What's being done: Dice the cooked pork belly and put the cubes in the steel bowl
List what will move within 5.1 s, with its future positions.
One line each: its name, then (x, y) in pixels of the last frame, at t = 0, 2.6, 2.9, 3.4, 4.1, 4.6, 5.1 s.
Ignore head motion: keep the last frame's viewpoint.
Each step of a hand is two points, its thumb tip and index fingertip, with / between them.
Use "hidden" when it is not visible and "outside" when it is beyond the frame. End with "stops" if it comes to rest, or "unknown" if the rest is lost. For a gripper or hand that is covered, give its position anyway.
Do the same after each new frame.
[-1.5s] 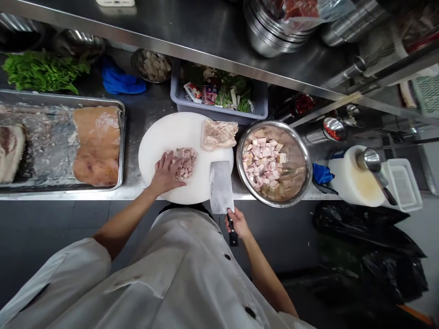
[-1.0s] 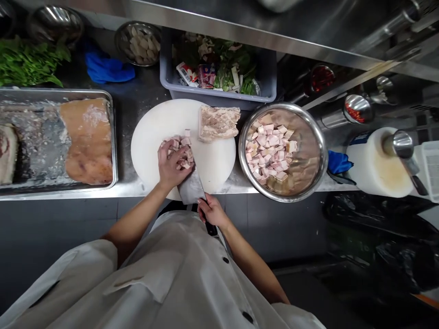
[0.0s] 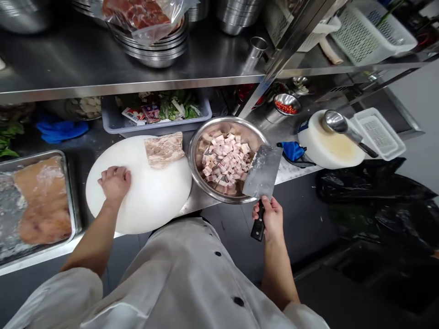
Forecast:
steel cleaver with black handle: (262, 177) (168, 193) (162, 190) (146, 188) (124, 178) (131, 172) (142, 185)
cooked pork belly block with skin: (165, 149) hidden (131, 191) (128, 191) (129, 189) (126, 187) (131, 185)
right hand: (262, 195)/(263, 202) (178, 205)/(179, 209) (180, 210)/(179, 211) (180, 219)/(175, 218) (163, 205)/(153, 198) (159, 196)/(154, 189) (176, 206)/(168, 203)

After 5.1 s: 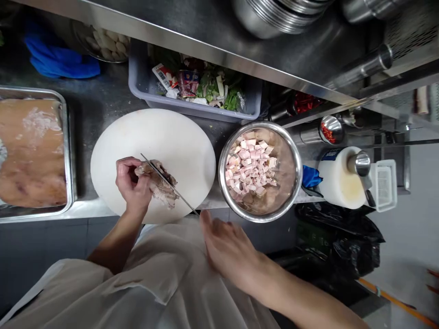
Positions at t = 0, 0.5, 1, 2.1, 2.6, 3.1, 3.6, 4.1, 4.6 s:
steel cleaver with black handle: (170, 186) (153, 169) (162, 173) (180, 181) (191, 192) (179, 185) (160, 179) (144, 167) (152, 169)
cooked pork belly block with skin: (158, 184) (158, 183) (155, 183) (140, 191) (134, 179) (153, 192) stops
left hand: (146, 176)/(140, 167) (146, 178)/(140, 168) (146, 178)/(141, 167) (134, 204)/(129, 189) (131, 176)/(126, 160) (154, 185)/(151, 175) (158, 190)/(153, 180) stops
right hand: (210, 226)/(198, 217) (182, 200)/(178, 194) (191, 208)/(185, 199) (195, 204)/(195, 198) (206, 220)/(203, 209) (196, 218)/(195, 211) (185, 215)/(185, 208) (164, 192)/(168, 187) (173, 198)/(177, 192)

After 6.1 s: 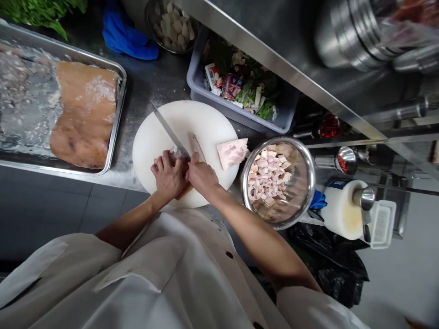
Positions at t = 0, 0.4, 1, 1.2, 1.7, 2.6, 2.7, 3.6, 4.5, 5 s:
steel cleaver with black handle: (172, 134) (164, 130) (186, 157) (185, 154) (185, 165) (164, 138) (159, 134) (190, 168) (179, 165) (180, 163)
left hand: (187, 170)/(181, 161) (184, 170)/(178, 161) (187, 170)/(180, 162) (184, 169)/(179, 162) (180, 168)/(177, 161) (178, 167)/(177, 163) (179, 167)/(177, 163) (176, 167)/(174, 162) stops
right hand: (191, 166)/(192, 161) (187, 165)/(187, 155) (205, 185)/(206, 179) (204, 183)/(206, 177) (215, 204)/(207, 192) (187, 167)/(189, 164) (185, 166)/(186, 161) (217, 198)/(210, 189) (209, 200)/(205, 191) (207, 196)/(203, 184)

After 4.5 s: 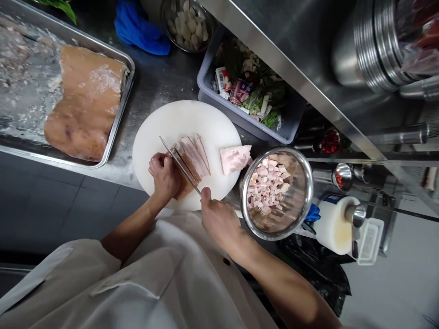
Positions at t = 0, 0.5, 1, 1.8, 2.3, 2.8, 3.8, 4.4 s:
steel cleaver with black handle: (181, 165) (182, 163) (165, 139) (168, 144) (185, 168) (182, 165) (173, 165) (163, 144)
right hand: (209, 204)/(205, 194) (207, 200)/(203, 188) (186, 170)/(187, 166) (191, 178)/(190, 169) (205, 199)/(203, 188) (204, 201)/(204, 193) (200, 200)/(197, 193) (178, 174)/(185, 171)

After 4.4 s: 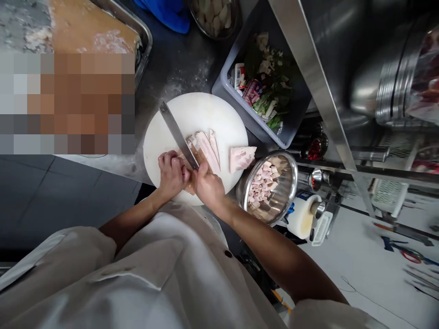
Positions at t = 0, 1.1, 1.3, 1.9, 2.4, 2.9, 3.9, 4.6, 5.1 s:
steel cleaver with black handle: (180, 137) (202, 177) (193, 167) (210, 158) (205, 186) (207, 175) (205, 181) (201, 171) (201, 172)
sliced pork belly strips: (206, 151) (206, 151) (206, 151) (222, 151) (212, 151) stops
left hand: (183, 169)/(183, 165) (183, 168)/(184, 165) (183, 168)/(183, 166) (184, 173)/(181, 164) (186, 186)/(189, 172) (186, 172)/(187, 162) (195, 134)/(202, 132) (189, 128)/(195, 126) (196, 130)/(201, 131)
right hand: (195, 171)/(199, 168) (224, 210)/(220, 199) (214, 198)/(211, 187) (224, 185)/(224, 174) (218, 217)/(216, 204) (221, 214)/(219, 208) (221, 216)/(219, 211) (219, 206)/(219, 205) (211, 203)/(212, 202)

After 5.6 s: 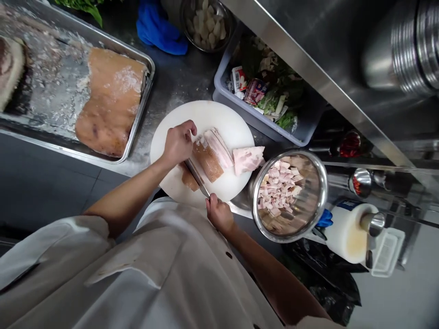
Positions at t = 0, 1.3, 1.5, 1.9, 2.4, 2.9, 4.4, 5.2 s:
steel cleaver with black handle: (196, 175) (214, 170) (217, 173) (203, 176) (199, 173) (200, 167) (182, 124) (198, 152)
cooked pork belly block with skin: (190, 175) (182, 176) (173, 171) (189, 168) (191, 169) (194, 169) (191, 163) (190, 170)
sliced pork belly strips: (213, 154) (221, 151) stops
left hand: (185, 137)/(191, 134) (182, 179)/(184, 176) (183, 167)/(172, 167) (188, 161)/(185, 150) (185, 157)/(186, 157) (188, 154)/(189, 154) (187, 157)/(187, 157) (181, 158)/(182, 157)
right hand: (208, 203)/(209, 201) (229, 197)/(230, 189) (228, 201)/(229, 193) (210, 207)/(211, 200) (210, 215)/(211, 210) (211, 204)/(212, 198) (195, 162)/(198, 153) (208, 187)/(209, 182)

